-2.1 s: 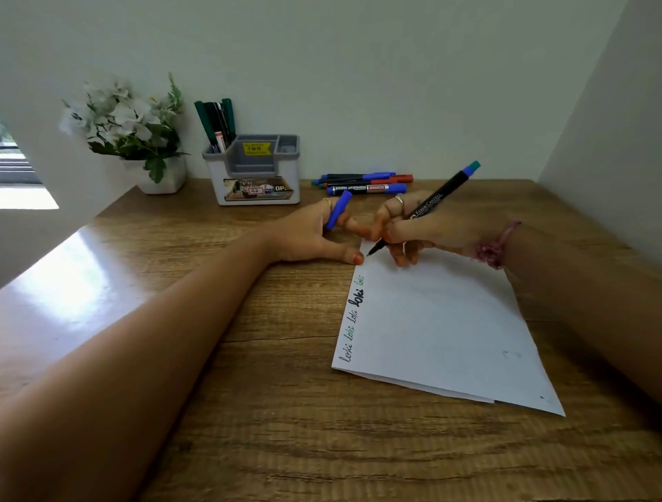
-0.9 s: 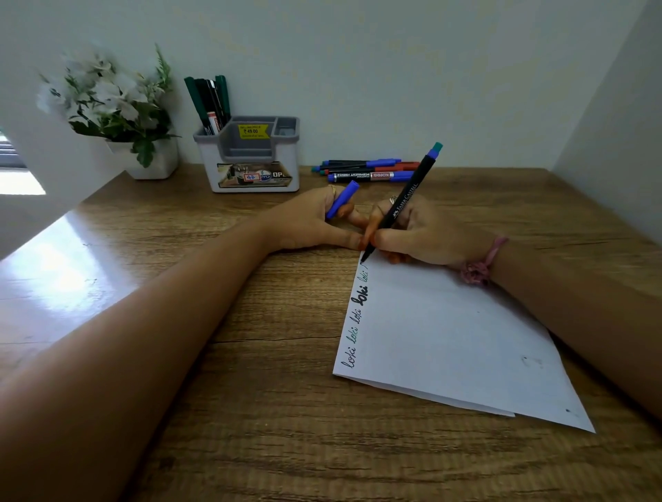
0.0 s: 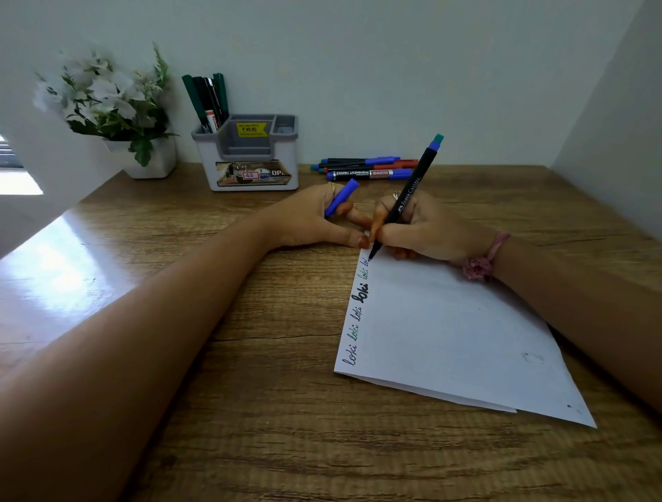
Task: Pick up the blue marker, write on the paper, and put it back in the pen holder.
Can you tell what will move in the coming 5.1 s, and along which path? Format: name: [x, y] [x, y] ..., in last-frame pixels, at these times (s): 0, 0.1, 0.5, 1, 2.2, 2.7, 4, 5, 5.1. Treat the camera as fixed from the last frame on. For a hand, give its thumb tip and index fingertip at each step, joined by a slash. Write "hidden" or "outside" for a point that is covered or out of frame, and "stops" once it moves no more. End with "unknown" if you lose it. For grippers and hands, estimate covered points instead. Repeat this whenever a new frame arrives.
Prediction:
thin blue marker: [407, 196] [405, 194] [407, 194] [406, 193] [420, 165] [399, 165] [356, 149] [280, 109] [281, 110]
left hand: [364, 240]/[347, 218] [363, 242]/[351, 218] [366, 242]/[347, 225] [367, 240]/[355, 222] [366, 205]/[338, 214] [368, 188]/[351, 203] [324, 110]/[337, 116] [284, 87]/[270, 84] [288, 90]/[267, 83]
right hand: [373, 232]/[370, 234] [372, 230]/[370, 233] [373, 228]/[370, 234] [369, 231]/[371, 235] [403, 154]/[402, 168] [371, 165]/[391, 160] [361, 182]/[357, 136] [348, 229]/[343, 186] [349, 228]/[342, 187]

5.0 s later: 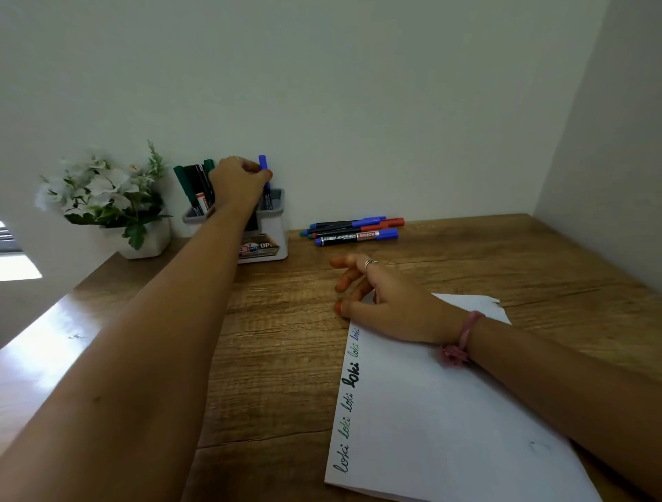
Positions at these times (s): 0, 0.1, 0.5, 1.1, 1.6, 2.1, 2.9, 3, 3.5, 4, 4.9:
thick blue permanent marker: [356, 237] [356, 237] [356, 237] [363, 239] [408, 212] [418, 234] [379, 264] [376, 268] [374, 274] [371, 275] [374, 269]
left hand: [268, 166]/[256, 164] [273, 169]/[254, 164] [346, 213]/[351, 196] [347, 229]/[351, 221] [381, 226]/[376, 182] [392, 248]/[374, 286] [356, 311]/[363, 295] [354, 313]/[363, 297] [351, 312]/[359, 299] stops
right hand: [336, 302]/[328, 258] [336, 301]/[327, 259] [344, 291]/[331, 283] [344, 288]/[333, 284] [367, 228]/[376, 245] [372, 233]/[353, 251] [358, 301]/[363, 300] [353, 303]/[363, 300] [353, 311]/[359, 306] [346, 312]/[352, 309] [349, 306]/[357, 302]

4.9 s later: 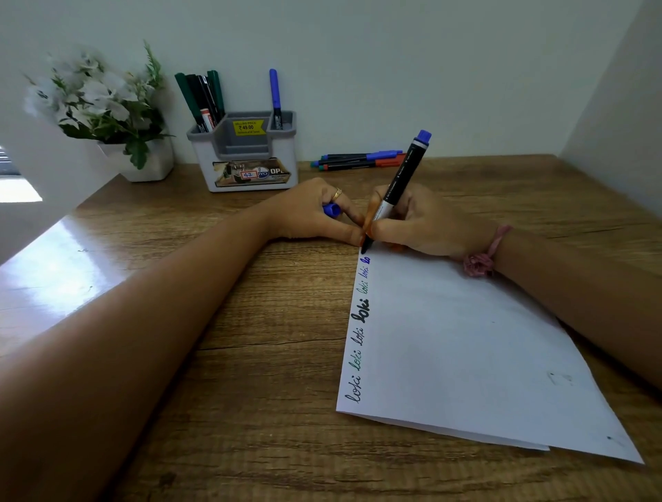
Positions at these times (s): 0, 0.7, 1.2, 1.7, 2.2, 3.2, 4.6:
thick blue permanent marker: [395, 191] [398, 188] [396, 189] [432, 161] [393, 184] [380, 180] [359, 151]
left hand: [365, 238]/[373, 225] [366, 233]/[372, 224] [365, 234]/[371, 226] [368, 223]/[376, 205] [376, 221]/[381, 207] [370, 196]/[356, 189] [352, 106]/[338, 86]
right hand: [366, 229]/[373, 228] [370, 226]/[378, 224] [365, 226]/[377, 223] [399, 162]/[378, 174] [371, 186]/[384, 177] [382, 175]/[383, 166] [381, 156]/[373, 161]

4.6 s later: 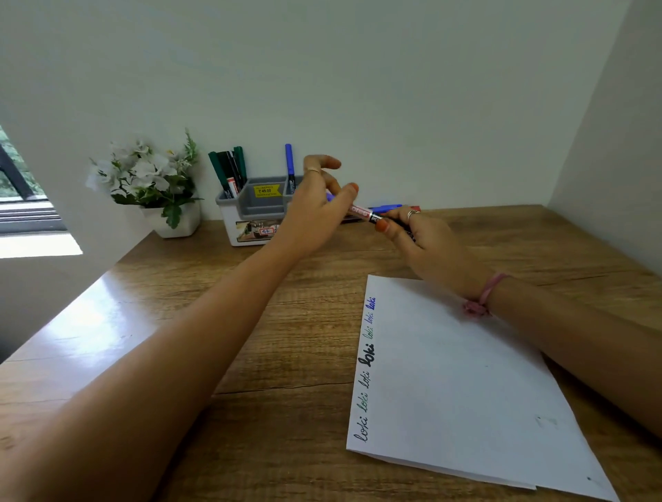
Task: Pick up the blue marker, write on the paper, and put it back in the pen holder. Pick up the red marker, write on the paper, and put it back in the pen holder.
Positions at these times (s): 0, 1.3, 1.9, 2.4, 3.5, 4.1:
thick blue permanent marker: [362, 213] [290, 156] [300, 168] stops
thin red marker: [366, 218] [366, 218] [366, 218] [366, 218] [418, 177] [432, 210]
left hand: [355, 179]/[342, 163] [288, 139]/[276, 110] [292, 156]/[288, 128] [366, 196]/[371, 185] [416, 209]/[411, 138] [403, 228]/[402, 257]
right hand: [380, 219]/[374, 221] [362, 252]/[372, 253] [361, 253]/[369, 241] [362, 254]/[371, 240] [394, 195]/[397, 210] [392, 214]/[376, 234]

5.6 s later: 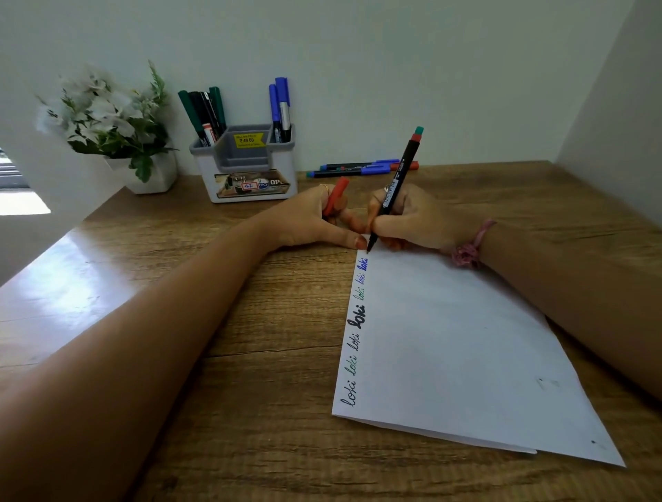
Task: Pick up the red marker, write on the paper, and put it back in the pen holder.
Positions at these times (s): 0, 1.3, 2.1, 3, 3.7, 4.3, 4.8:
thin red marker: [395, 188] [394, 187] [395, 182] [430, 144] [393, 166] [369, 178] [368, 190]
left hand: [364, 241]/[349, 212] [363, 240]/[340, 210] [362, 238]/[339, 211] [361, 197]/[332, 203] [342, 201]/[330, 210] [338, 200]/[328, 213] [338, 204]/[332, 216]
right hand: [365, 225]/[369, 227] [363, 222]/[368, 228] [364, 217]/[373, 224] [400, 146]/[377, 158] [371, 168]/[378, 169] [376, 171]/[379, 178] [372, 188]/[370, 184]

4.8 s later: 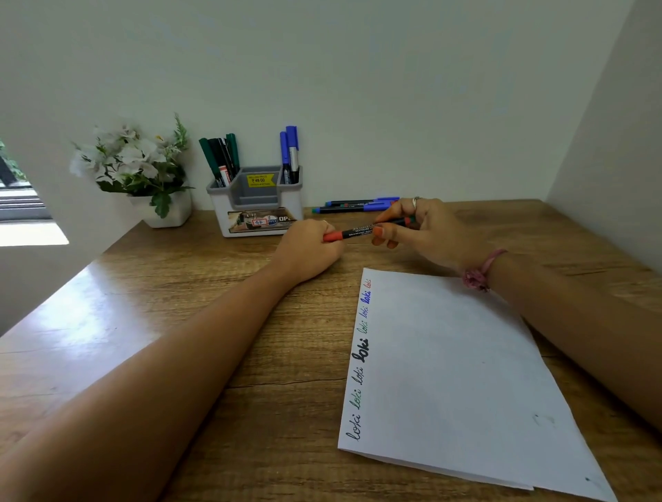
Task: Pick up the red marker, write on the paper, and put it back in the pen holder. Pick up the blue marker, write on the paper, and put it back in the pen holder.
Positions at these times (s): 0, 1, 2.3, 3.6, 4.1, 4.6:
thin red marker: [370, 230] [272, 112] [285, 161] stops
thin blue marker: [352, 209] [352, 209] [355, 212] [409, 201] [444, 224] [480, 353]
left hand: [342, 241]/[337, 252] [264, 76]/[244, 66] [343, 210]/[342, 201] [380, 221]/[360, 245] [385, 235]/[342, 278] [358, 375]/[368, 324]
right hand: [374, 228]/[372, 224] [347, 262]/[349, 259] [353, 248]/[361, 253] [379, 201]/[360, 220] [401, 223]/[366, 244] [422, 388]/[401, 375]

